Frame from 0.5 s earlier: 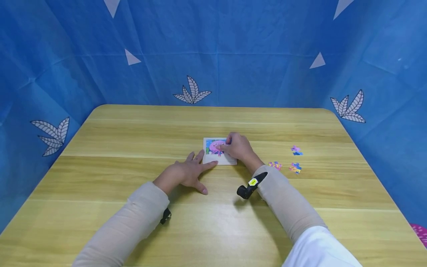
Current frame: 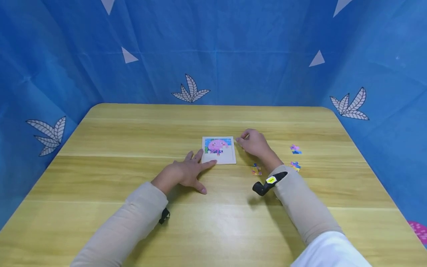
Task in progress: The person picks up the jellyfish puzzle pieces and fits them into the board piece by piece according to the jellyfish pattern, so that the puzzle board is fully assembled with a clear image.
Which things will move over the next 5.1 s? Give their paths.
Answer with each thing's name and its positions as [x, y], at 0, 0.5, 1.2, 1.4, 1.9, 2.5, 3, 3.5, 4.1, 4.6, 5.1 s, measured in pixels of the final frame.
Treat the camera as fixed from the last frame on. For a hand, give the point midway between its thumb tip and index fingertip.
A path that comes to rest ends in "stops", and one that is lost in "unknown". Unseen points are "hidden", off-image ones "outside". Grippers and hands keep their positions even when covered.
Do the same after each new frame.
pink and blue edge puzzle piece: [296, 149] [295, 149] [294, 150] [294, 150] [295, 150] [286, 145] [268, 145] [249, 148] [229, 149] stops
right hand: [240, 140] [271, 140] [294, 146] [296, 147] [296, 148] [286, 142] [268, 142] [248, 144] [230, 146] stops

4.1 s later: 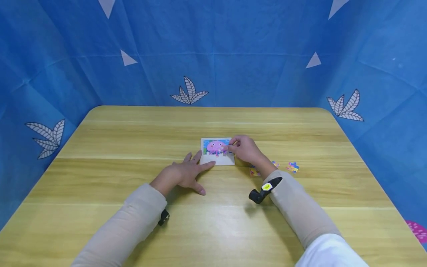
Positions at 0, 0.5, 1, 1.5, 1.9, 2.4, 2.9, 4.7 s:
right hand: [228, 147] [226, 147] [228, 147] [228, 147] [227, 147] [227, 147] [239, 147] [255, 167]

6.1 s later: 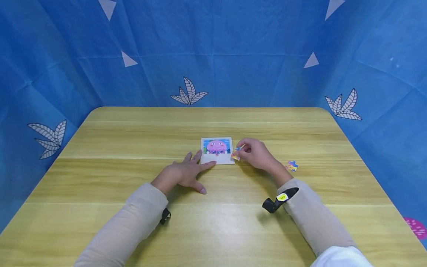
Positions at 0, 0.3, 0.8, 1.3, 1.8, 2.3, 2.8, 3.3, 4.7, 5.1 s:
yellow corner puzzle piece: [236, 154] [223, 153] [209, 156] stops
right hand: [237, 151] [224, 148] [210, 152] [209, 154] [209, 153] [212, 151] [235, 150] [260, 149] [274, 165] [273, 164]

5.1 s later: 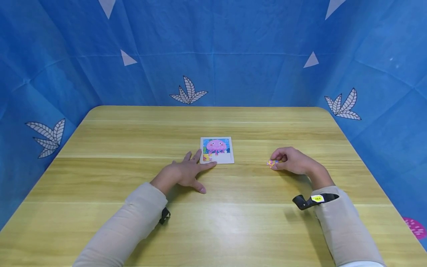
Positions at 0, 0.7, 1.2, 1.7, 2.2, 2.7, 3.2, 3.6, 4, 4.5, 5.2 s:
pink and yellow tentacle puzzle piece: [272, 163] [270, 156] [250, 155] [225, 156] [217, 157] stops
right hand: [272, 164] [267, 156] [252, 152] [228, 153] [219, 154] [220, 154] [220, 155] [222, 155] [222, 155] [227, 154] [257, 151]

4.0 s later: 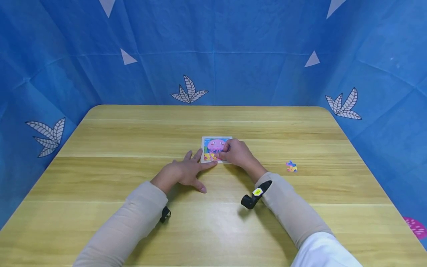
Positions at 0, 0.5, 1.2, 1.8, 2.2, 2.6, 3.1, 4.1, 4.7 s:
right hand: [223, 155] [227, 153] [258, 150] [283, 156] [290, 161] [290, 165] stops

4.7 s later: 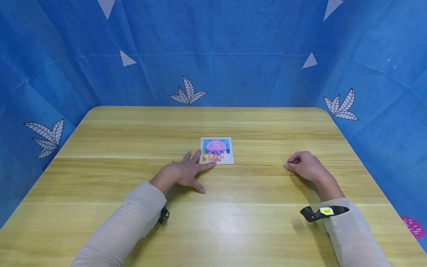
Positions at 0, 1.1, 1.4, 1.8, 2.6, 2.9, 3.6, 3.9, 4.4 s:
blue, yellow and pink corner puzzle piece: [289, 167] [275, 161] [262, 159] [245, 157] [227, 157] [225, 157] [225, 157] [225, 157] hidden
right hand: [286, 164] [274, 155] [260, 153] [245, 152] [228, 154] stops

